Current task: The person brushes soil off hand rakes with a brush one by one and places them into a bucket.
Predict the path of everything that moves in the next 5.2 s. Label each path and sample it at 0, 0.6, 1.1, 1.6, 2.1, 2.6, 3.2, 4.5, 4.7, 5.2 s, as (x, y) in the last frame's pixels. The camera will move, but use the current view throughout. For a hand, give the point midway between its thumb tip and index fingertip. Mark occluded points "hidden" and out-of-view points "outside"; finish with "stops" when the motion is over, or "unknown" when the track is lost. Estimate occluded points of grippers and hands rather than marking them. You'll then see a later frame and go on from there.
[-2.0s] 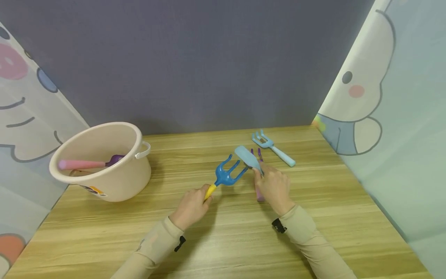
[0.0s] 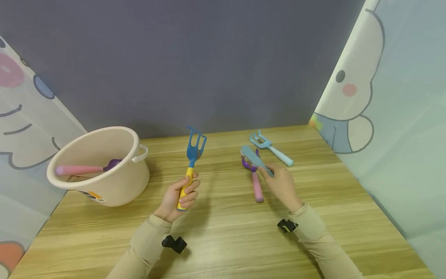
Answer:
blue hand rake with yellow handle: (191, 167) (188, 171) (192, 171) (205, 171) (212, 173) stops
light blue brush: (257, 160) (254, 162) (251, 156) (236, 158) (227, 161) (232, 156) (231, 160) stops
left hand: (189, 179) (182, 187) (186, 187) (200, 185) (206, 186) stops
right hand: (262, 169) (260, 170) (256, 166) (240, 169) (230, 172) (235, 166) (236, 170) (237, 169) (234, 172) (233, 175)

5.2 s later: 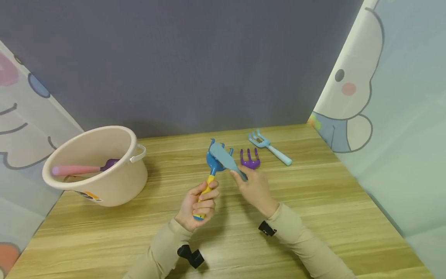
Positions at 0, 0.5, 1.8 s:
blue hand rake with yellow handle: (212, 174) (214, 175) (189, 182)
light blue brush: (229, 161) (232, 162) (251, 158)
left hand: (206, 186) (209, 187) (190, 201)
right hand: (231, 175) (234, 175) (253, 170)

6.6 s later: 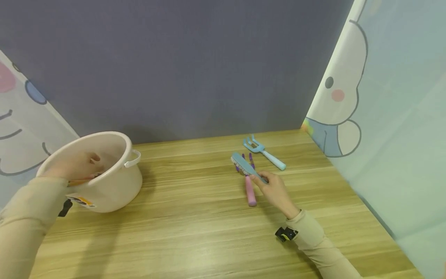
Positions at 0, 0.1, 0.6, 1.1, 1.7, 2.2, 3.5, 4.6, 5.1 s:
light blue brush: (249, 168) (249, 169) (252, 164) (259, 162) (270, 162) (272, 162) (269, 164) (264, 166) (264, 167)
purple hand rake with pink handle: (248, 180) (248, 180) (248, 180) (248, 180) (248, 180) (247, 179) (236, 174) (227, 176) (222, 174)
left hand: (94, 167) (93, 158) (110, 149) (182, 177) (239, 187) (253, 188) (238, 183) (230, 184) (223, 184)
right hand: (252, 180) (252, 180) (256, 176) (263, 172) (273, 172) (276, 173) (273, 175) (268, 176) (267, 178)

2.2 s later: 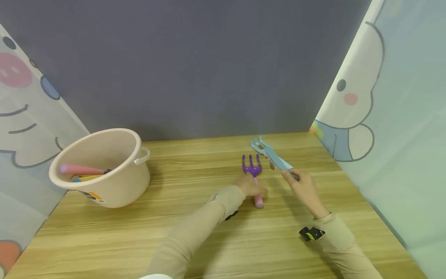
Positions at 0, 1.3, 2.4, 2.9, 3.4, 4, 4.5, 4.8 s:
light blue brush: (281, 164) (278, 166) (273, 168) (273, 169) (268, 169) (261, 165) (254, 157) (252, 157)
purple hand rake with pink handle: (255, 180) (243, 175) (234, 176) (230, 175) (227, 179) (225, 182) (230, 184) (231, 185)
left hand: (260, 190) (245, 184) (237, 185) (231, 185) (225, 188) (223, 190) (228, 193) (228, 195)
right hand: (285, 175) (282, 177) (277, 178) (276, 180) (272, 181) (265, 176) (260, 174) (258, 170)

